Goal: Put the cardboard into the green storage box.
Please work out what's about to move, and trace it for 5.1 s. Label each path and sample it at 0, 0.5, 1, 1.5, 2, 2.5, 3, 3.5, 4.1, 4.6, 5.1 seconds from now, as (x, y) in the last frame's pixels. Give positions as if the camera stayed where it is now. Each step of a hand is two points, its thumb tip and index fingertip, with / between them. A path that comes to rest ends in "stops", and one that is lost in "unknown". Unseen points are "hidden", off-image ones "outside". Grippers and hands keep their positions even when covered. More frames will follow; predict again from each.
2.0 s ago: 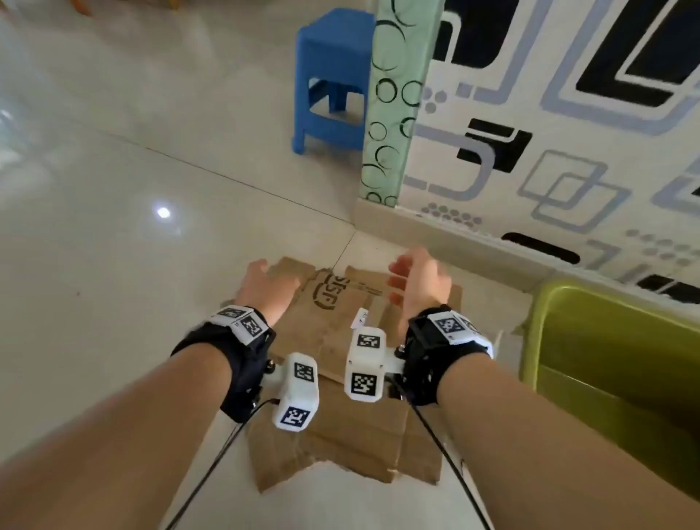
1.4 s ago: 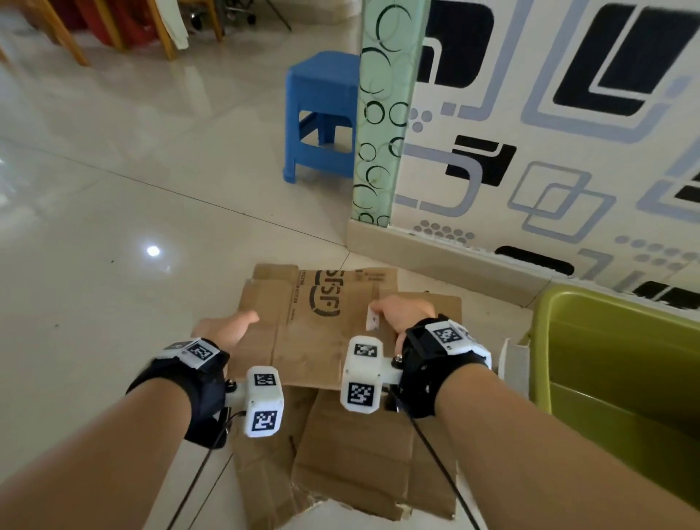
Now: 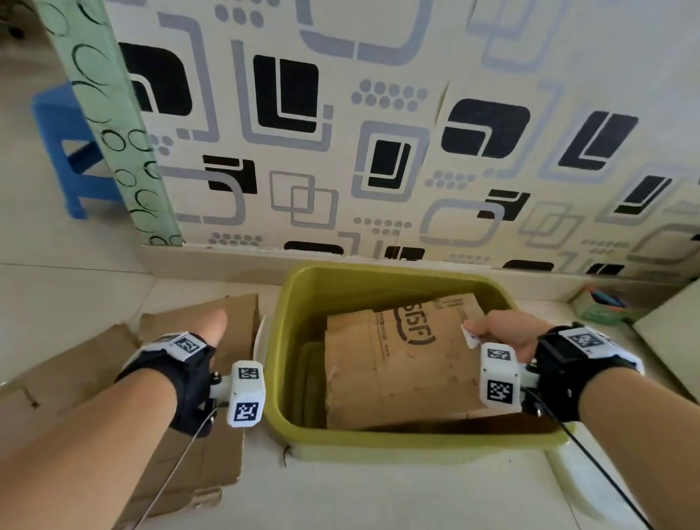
cardboard piece with SF logo: (405, 364) (374, 378) (368, 390) (355, 401) (365, 393) (371, 400) stops
plain creased cardboard piece: (202, 399) (202, 399) (202, 399) (202, 399) (202, 399) (202, 399) (171, 396) outside (172, 213) (445, 279) (371, 317)
right hand: (468, 330)/(466, 338) (426, 358)/(427, 361) (422, 359)/(429, 367) (362, 387)/(364, 384) (367, 380)/(372, 386) (343, 289)/(354, 296) (310, 247)/(325, 259) (265, 234)/(268, 250) (307, 199)/(306, 193) (471, 271)/(461, 242) (408, 314)/(397, 317)

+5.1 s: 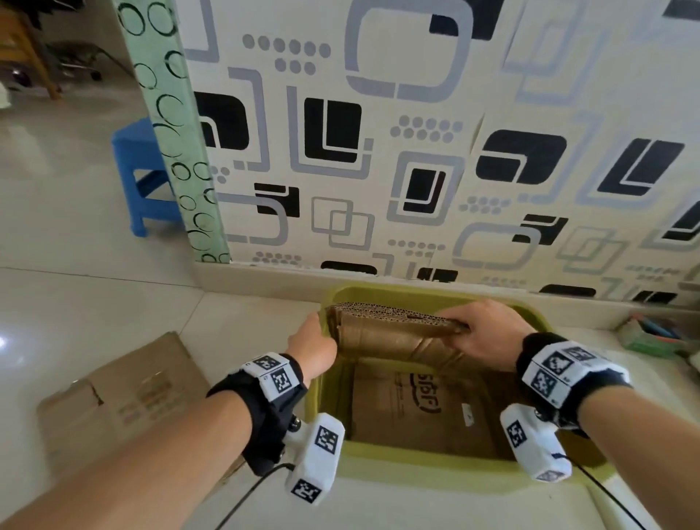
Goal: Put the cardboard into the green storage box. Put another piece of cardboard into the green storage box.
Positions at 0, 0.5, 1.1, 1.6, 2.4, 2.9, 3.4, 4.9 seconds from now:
plain creased cardboard piece: (410, 337) (412, 378) (411, 390) (402, 410) (403, 413) (402, 416) (402, 418) (421, 399)
cardboard piece with Chinese print: (131, 410) (131, 410) (131, 410) (131, 410) (131, 410) (131, 410) (131, 410) (138, 440)
left hand: (328, 348)/(328, 317) (323, 346)/(339, 317) (326, 351)/(342, 330) (325, 352)/(344, 324) (324, 349)/(319, 312) unknown
right hand: (443, 336)/(432, 338) (437, 393)/(421, 354) (423, 416)/(421, 400) (409, 440)/(425, 422) (351, 419)/(364, 413) unknown

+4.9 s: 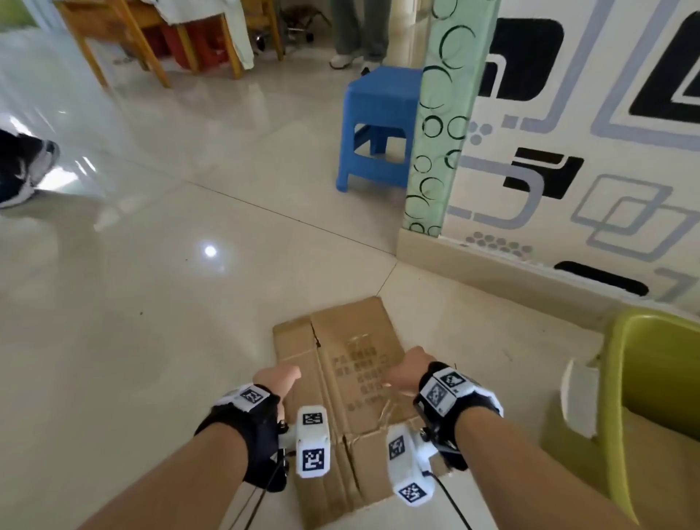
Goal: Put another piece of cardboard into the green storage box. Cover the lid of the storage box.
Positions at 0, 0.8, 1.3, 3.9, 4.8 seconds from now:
cardboard piece with Chinese print: (348, 399) (517, 210) outside outside outside
left hand: (298, 376)/(292, 383) (416, 220)/(401, 216) (646, 296)/(646, 297) (641, 481)/(614, 459) outside
right hand: (388, 380)/(400, 375) (582, 236)/(563, 214) outside outside outside

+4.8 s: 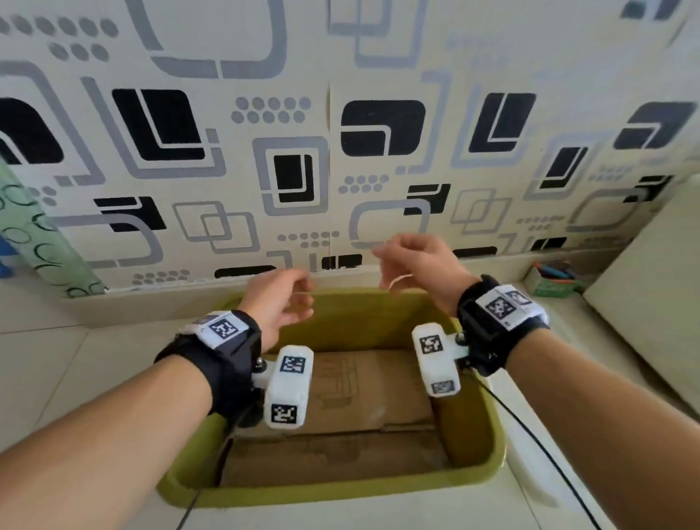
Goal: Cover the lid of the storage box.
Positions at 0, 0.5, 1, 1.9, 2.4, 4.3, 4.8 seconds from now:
white storage box lid: (536, 437) (536, 437) (541, 368) (545, 327) (506, 242) (280, 415) (286, 419)
left hand: (307, 274)/(312, 277) (277, 260)/(281, 254) (319, 273)/(325, 277) (321, 276)/(321, 270) (229, 268)/(240, 263) (193, 389)/(187, 381) (201, 373)/(185, 380)
right hand: (375, 249)/(382, 261) (532, 321)/(529, 331) (526, 377)/(538, 373) (538, 336)/(558, 327) (494, 244)/(518, 225) (432, 332)/(469, 326) (441, 354)/(465, 349)

